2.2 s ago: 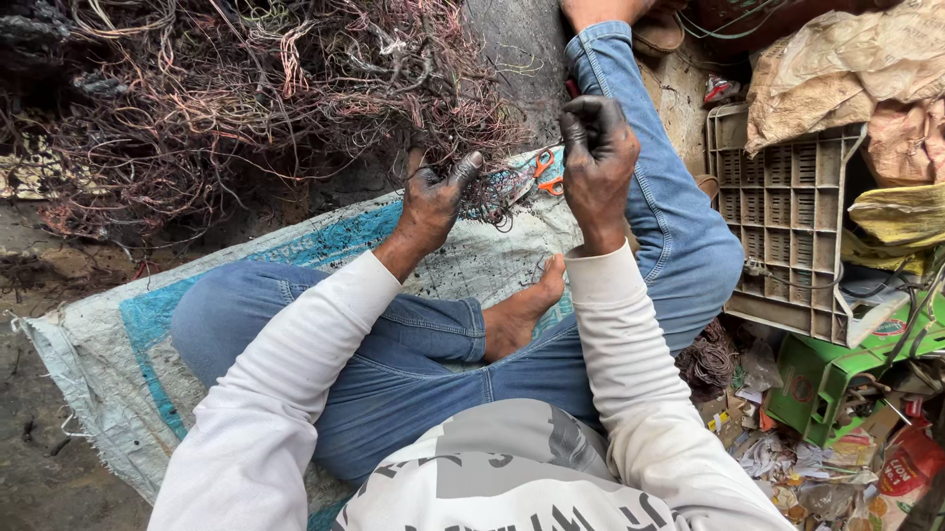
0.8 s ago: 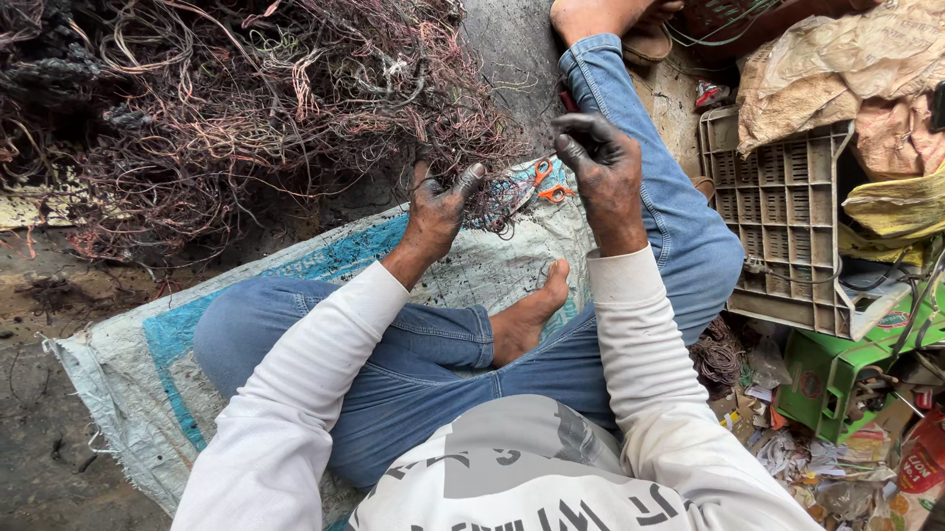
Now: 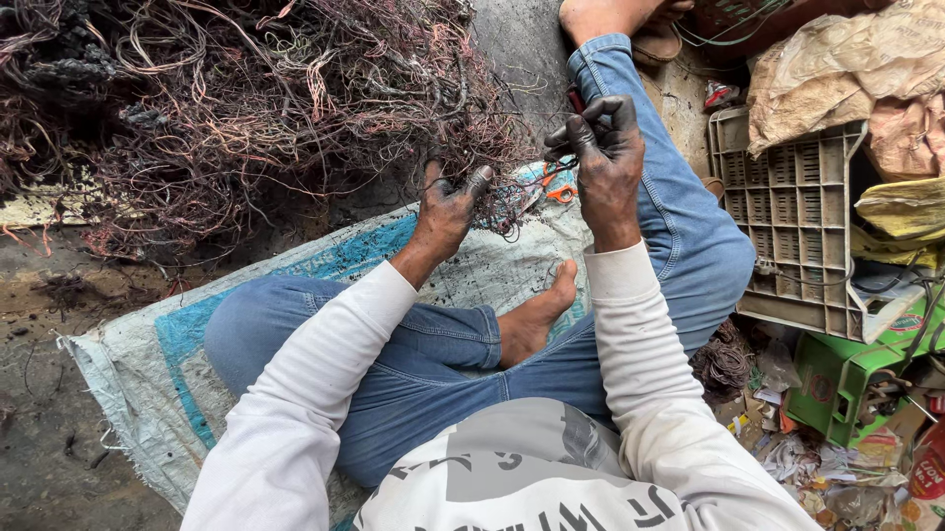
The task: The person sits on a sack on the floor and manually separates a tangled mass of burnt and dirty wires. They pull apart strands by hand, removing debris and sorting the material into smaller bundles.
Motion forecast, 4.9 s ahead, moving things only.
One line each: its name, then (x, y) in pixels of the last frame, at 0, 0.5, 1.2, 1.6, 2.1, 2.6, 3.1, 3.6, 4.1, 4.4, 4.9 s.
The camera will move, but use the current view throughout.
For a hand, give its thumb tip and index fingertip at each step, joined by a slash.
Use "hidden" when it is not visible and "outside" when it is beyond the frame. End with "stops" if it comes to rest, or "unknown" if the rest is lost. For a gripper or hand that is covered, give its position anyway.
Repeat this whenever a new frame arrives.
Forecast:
left hand: (491, 175)/(470, 158) (487, 176)/(468, 158) (487, 172)/(462, 147) (487, 171)/(431, 161) (488, 167)/(439, 153) (499, 186)/(450, 155) (500, 187)/(433, 159) (502, 189)/(454, 155) (503, 186)/(453, 154) (494, 184)/(442, 153) (493, 180)/(465, 155)
right hand: (574, 117)/(586, 118) (592, 112)/(608, 97) (612, 132)/(589, 126) (579, 162)/(586, 138) (598, 159)/(597, 125) (546, 182)/(554, 146) (534, 165)/(524, 154) (563, 143)/(548, 136) (511, 200)/(507, 171) (533, 161)/(536, 140) (503, 157)/(502, 151)

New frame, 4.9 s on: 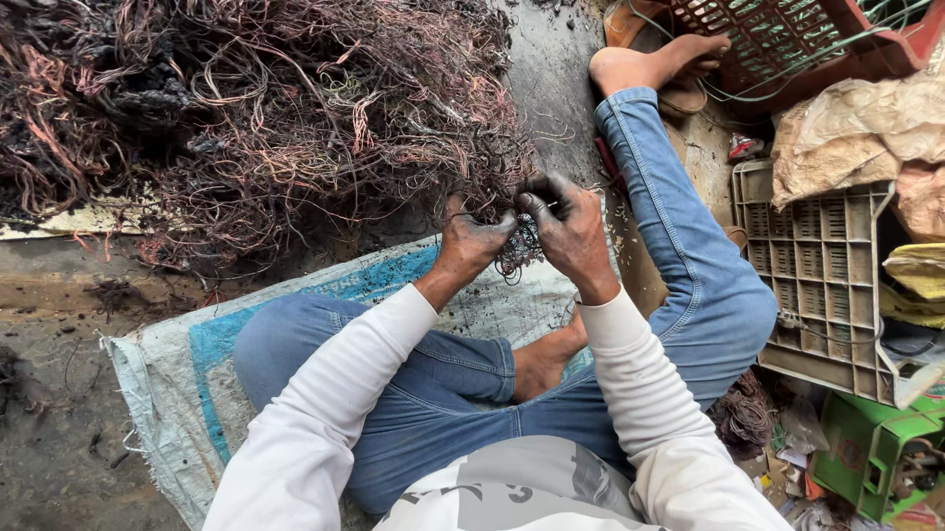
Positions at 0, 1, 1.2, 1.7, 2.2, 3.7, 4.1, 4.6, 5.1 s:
right hand: (523, 197)/(522, 192) (527, 184)/(532, 146) (528, 182)/(531, 149) (517, 184)/(537, 141) (514, 181)/(527, 146) (524, 185)/(531, 174) (517, 186)/(527, 186) (518, 184)/(530, 183) (520, 182)/(527, 177)

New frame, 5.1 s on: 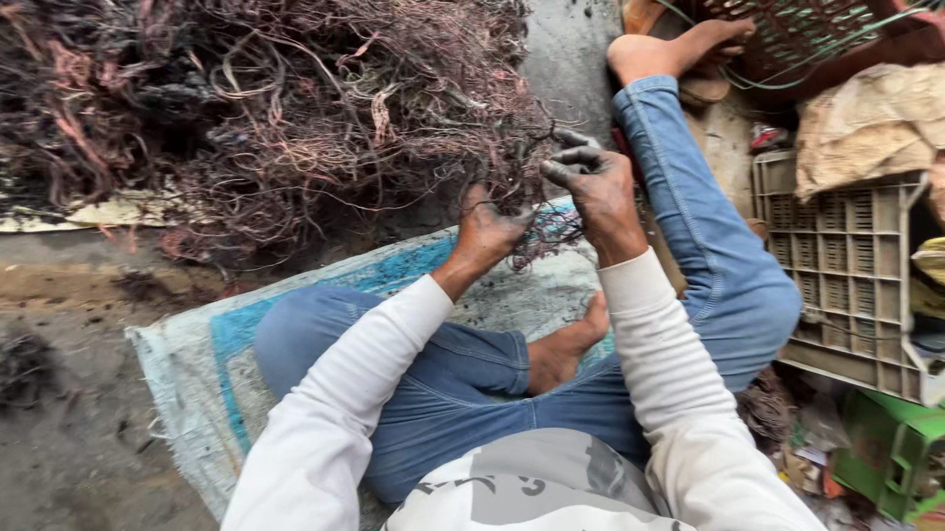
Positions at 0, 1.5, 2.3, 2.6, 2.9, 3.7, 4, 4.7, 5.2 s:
tangled mass of burnt copper wires: (347, 118) (349, 116) (347, 114) (349, 115) (348, 114) (350, 120) (349, 119) (299, 84) (291, 84)
left hand: (537, 206)/(527, 180) (533, 210)/(517, 182) (530, 206)/(513, 180) (528, 211)/(502, 187) (527, 209)/(501, 181) (527, 211)/(510, 188) (526, 212)/(500, 183) (536, 212)/(506, 165) (534, 208)/(514, 176)
right hand: (546, 171)/(553, 166) (555, 165)/(574, 127) (583, 133)/(589, 126) (563, 143)/(565, 131) (559, 139)/(563, 131) (537, 135)/(536, 127) (568, 121)/(562, 122) (579, 104)/(576, 99) (578, 98)/(573, 84)

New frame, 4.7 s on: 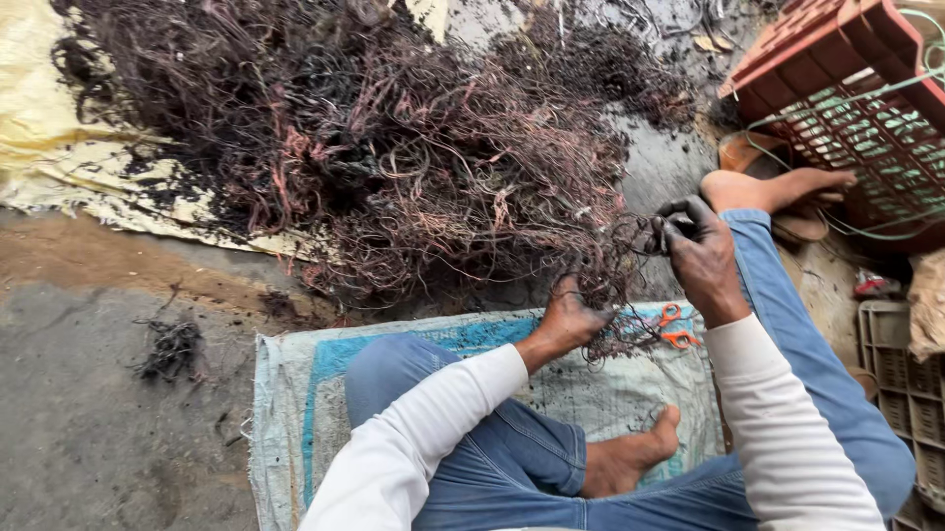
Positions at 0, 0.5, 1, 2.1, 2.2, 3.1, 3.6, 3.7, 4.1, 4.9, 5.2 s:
tangled mass of burnt copper wires: (436, 177) (429, 176) (467, 204) (466, 200) (467, 201) (469, 198) (468, 197) (469, 197) (468, 197) (468, 201) (462, 203)
left hand: (609, 309)/(587, 264) (607, 306)/(592, 275) (604, 316)/(576, 287) (607, 316)/(585, 293) (607, 314)/(585, 290) (603, 313)/(577, 286) (602, 311)/(575, 267) (604, 312)/(573, 269) (604, 312)/(578, 282) stops
right hand: (661, 222)/(659, 217) (661, 217)/(658, 206) (674, 225)/(670, 215) (673, 222)/(685, 220) (680, 214)/(687, 212) (681, 232)/(695, 229) (686, 234)/(696, 226) (685, 228)/(694, 224) (696, 230)/(681, 222) (688, 228)/(685, 227) (722, 224)/(733, 201)

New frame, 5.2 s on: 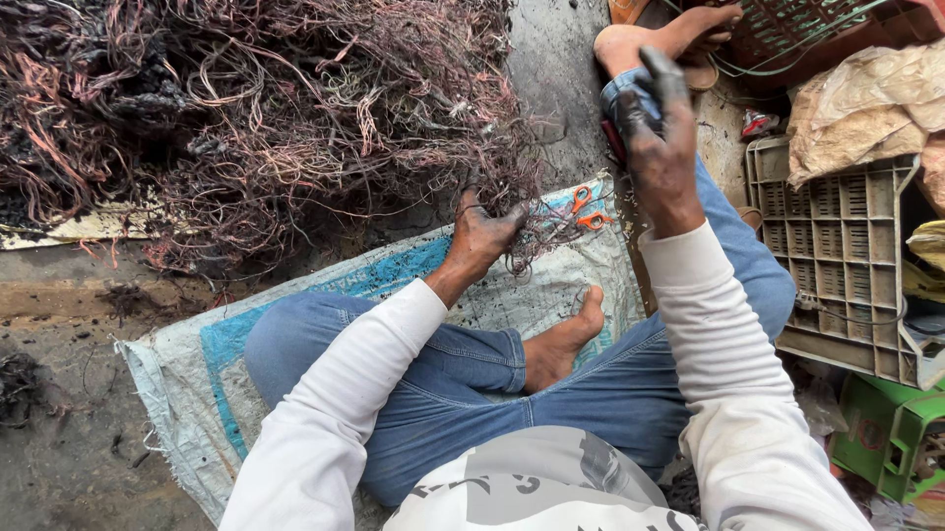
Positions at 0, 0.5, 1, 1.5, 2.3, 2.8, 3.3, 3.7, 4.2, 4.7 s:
tangled mass of burnt copper wires: (332, 121) (339, 126) (335, 129) (322, 128) (244, 104) (243, 102) (253, 102) (257, 103) (329, 135) (331, 137)
left hand: (521, 210)/(493, 189) (522, 209)/(500, 191) (518, 208)/(497, 188) (519, 214)/(515, 205) (521, 219)/(473, 193) (520, 217)/(483, 195) (520, 215)/(482, 186) (518, 226)/(483, 204) (509, 216)/(504, 200) (522, 226)/(499, 201)
right hand: (631, 94)/(641, 62) (519, 187)/(524, 178) (526, 187)/(532, 159) (527, 181)/(539, 159) (535, 166)/(541, 140) (526, 182)/(530, 168) (529, 176)/(537, 166) (574, 121)/(564, 118) (576, 168)/(569, 151) (532, 187)/(535, 189)

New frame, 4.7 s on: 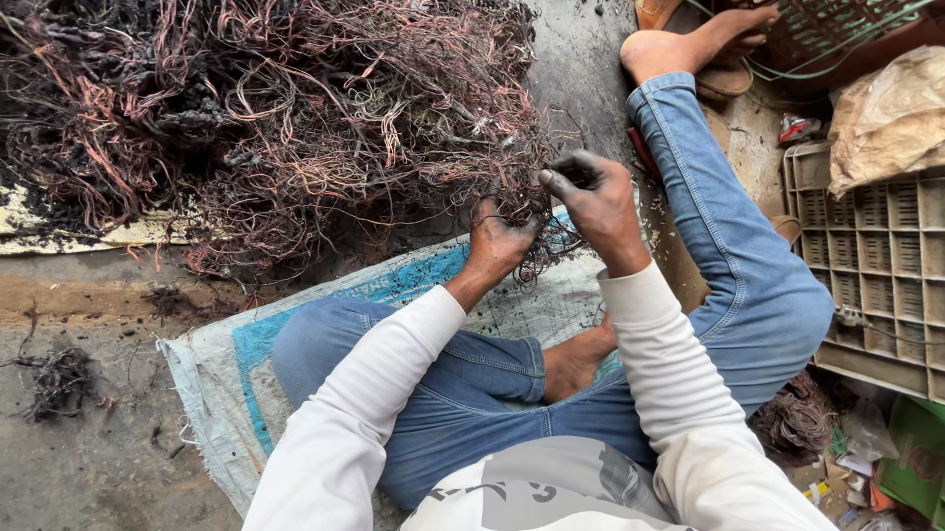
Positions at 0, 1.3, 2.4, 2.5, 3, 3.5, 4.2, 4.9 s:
tangled mass of burnt copper wires: (351, 133) (353, 138) (286, 92) (286, 100) (272, 105) (269, 98) (379, 125) (377, 135)
left hand: (537, 219)/(515, 195) (537, 225)/(510, 205) (527, 213)/(510, 189) (528, 219)/(503, 198) (517, 223)/(496, 198) (503, 226)/(486, 201) (511, 230)/(478, 205) (512, 234)/(455, 212)
right hand: (544, 178)/(547, 180) (555, 164)/(562, 155) (545, 196)/(544, 186) (549, 194)/(548, 188) (537, 177)/(535, 170) (520, 174)/(524, 167) (533, 146)/(529, 145) (544, 140)/(541, 134)

